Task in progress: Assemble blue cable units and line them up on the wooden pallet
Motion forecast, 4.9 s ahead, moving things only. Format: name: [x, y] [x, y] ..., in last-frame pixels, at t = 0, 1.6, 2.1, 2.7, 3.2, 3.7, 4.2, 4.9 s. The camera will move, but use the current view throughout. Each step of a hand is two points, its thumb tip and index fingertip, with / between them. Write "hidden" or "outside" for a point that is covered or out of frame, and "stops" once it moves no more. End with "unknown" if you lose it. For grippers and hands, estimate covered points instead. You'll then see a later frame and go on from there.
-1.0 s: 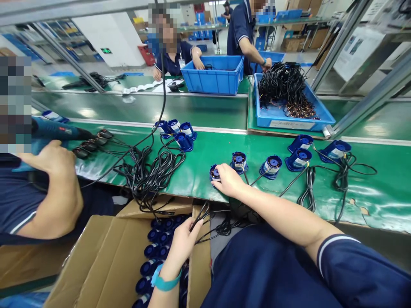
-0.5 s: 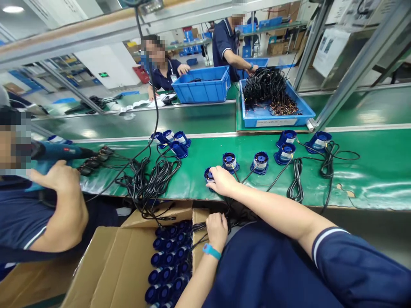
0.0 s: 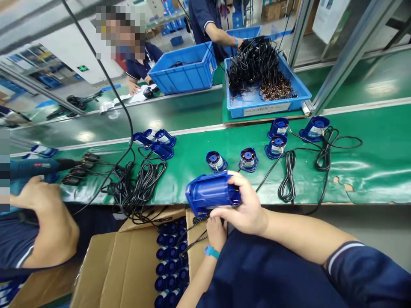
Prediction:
blue cable unit: [212, 193] outside hidden hidden hidden hidden hidden hidden
right hand: [212, 218]/[226, 183] outside unknown

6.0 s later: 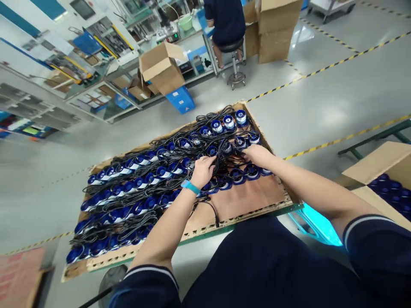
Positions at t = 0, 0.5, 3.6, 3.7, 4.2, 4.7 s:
left hand: [214, 164]/[218, 156] [216, 212]/[216, 213] unknown
right hand: [246, 155]/[247, 155] [232, 209]/[235, 209] outside outside outside outside

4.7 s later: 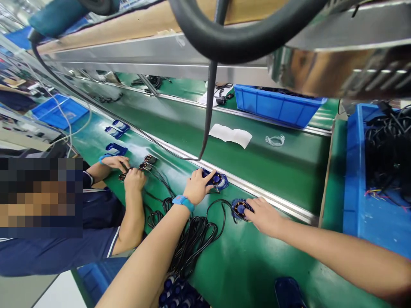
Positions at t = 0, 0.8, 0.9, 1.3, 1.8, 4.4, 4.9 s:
blue cable unit: [209, 178] [206, 193] [207, 193] [203, 188] [197, 181] hidden hidden
left hand: [211, 185]/[214, 169] [198, 200]/[204, 179] [202, 200]/[208, 177] [216, 191]/[217, 185] [189, 191]/[187, 192] unknown
right hand: [248, 213]/[244, 212] [220, 183]/[218, 182] [220, 184]/[219, 183] [259, 206]/[245, 196] [255, 217]/[247, 210] unknown

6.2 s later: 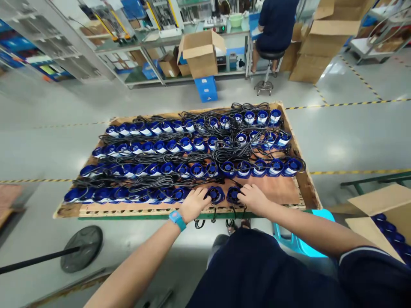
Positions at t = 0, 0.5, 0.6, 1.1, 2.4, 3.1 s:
blue cable unit: [216, 195] [218, 195] [216, 193] [217, 193] [213, 196] [206, 192]
blue cable unit: [202, 195] [203, 194] [203, 194] [201, 192] [197, 193] [190, 191]
left hand: [207, 200]/[208, 200] [204, 198]/[210, 195] [203, 197]/[208, 195] [214, 200]/[212, 187] [202, 197]/[202, 184] [200, 197]/[202, 185]
right hand: [242, 197]/[241, 197] [239, 201]/[242, 199] [237, 202]/[240, 199] [241, 197]/[240, 195] [235, 197]/[234, 184] [205, 202]/[202, 192]

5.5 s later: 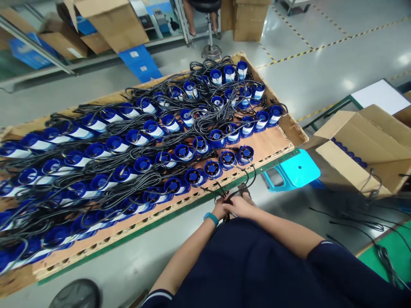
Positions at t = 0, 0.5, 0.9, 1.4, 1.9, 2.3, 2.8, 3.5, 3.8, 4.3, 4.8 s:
bundle of black cables: [232, 195] [239, 202] [251, 211] [251, 210] [261, 126] [233, 116] [209, 139] [205, 154] [204, 153] [205, 155] [214, 149]
left hand: [235, 202]/[233, 201] [231, 194]/[230, 205] [230, 187]/[233, 195] [220, 172]/[227, 180] [197, 155]/[234, 154] [230, 179]/[228, 166] [217, 177]/[213, 164] [176, 154]/[180, 141] [206, 184]/[190, 166] [198, 180]/[201, 166] [200, 178]/[193, 165]

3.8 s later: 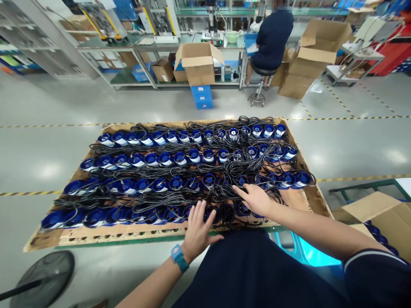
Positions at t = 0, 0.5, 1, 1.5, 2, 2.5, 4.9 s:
bundle of black cables: [226, 192] [226, 194] [236, 191] [236, 191] [236, 191] [236, 191] hidden
left hand: [219, 225]/[213, 205] [213, 216]/[220, 205] [215, 216]/[215, 201] [243, 216]/[247, 202] [233, 221]/[235, 201] [220, 210]/[224, 196] outside
right hand: [243, 199]/[232, 187] [237, 200]/[229, 190] [265, 202]/[264, 196] [268, 201]/[267, 199] [270, 197]/[267, 193] [250, 213]/[260, 197] outside

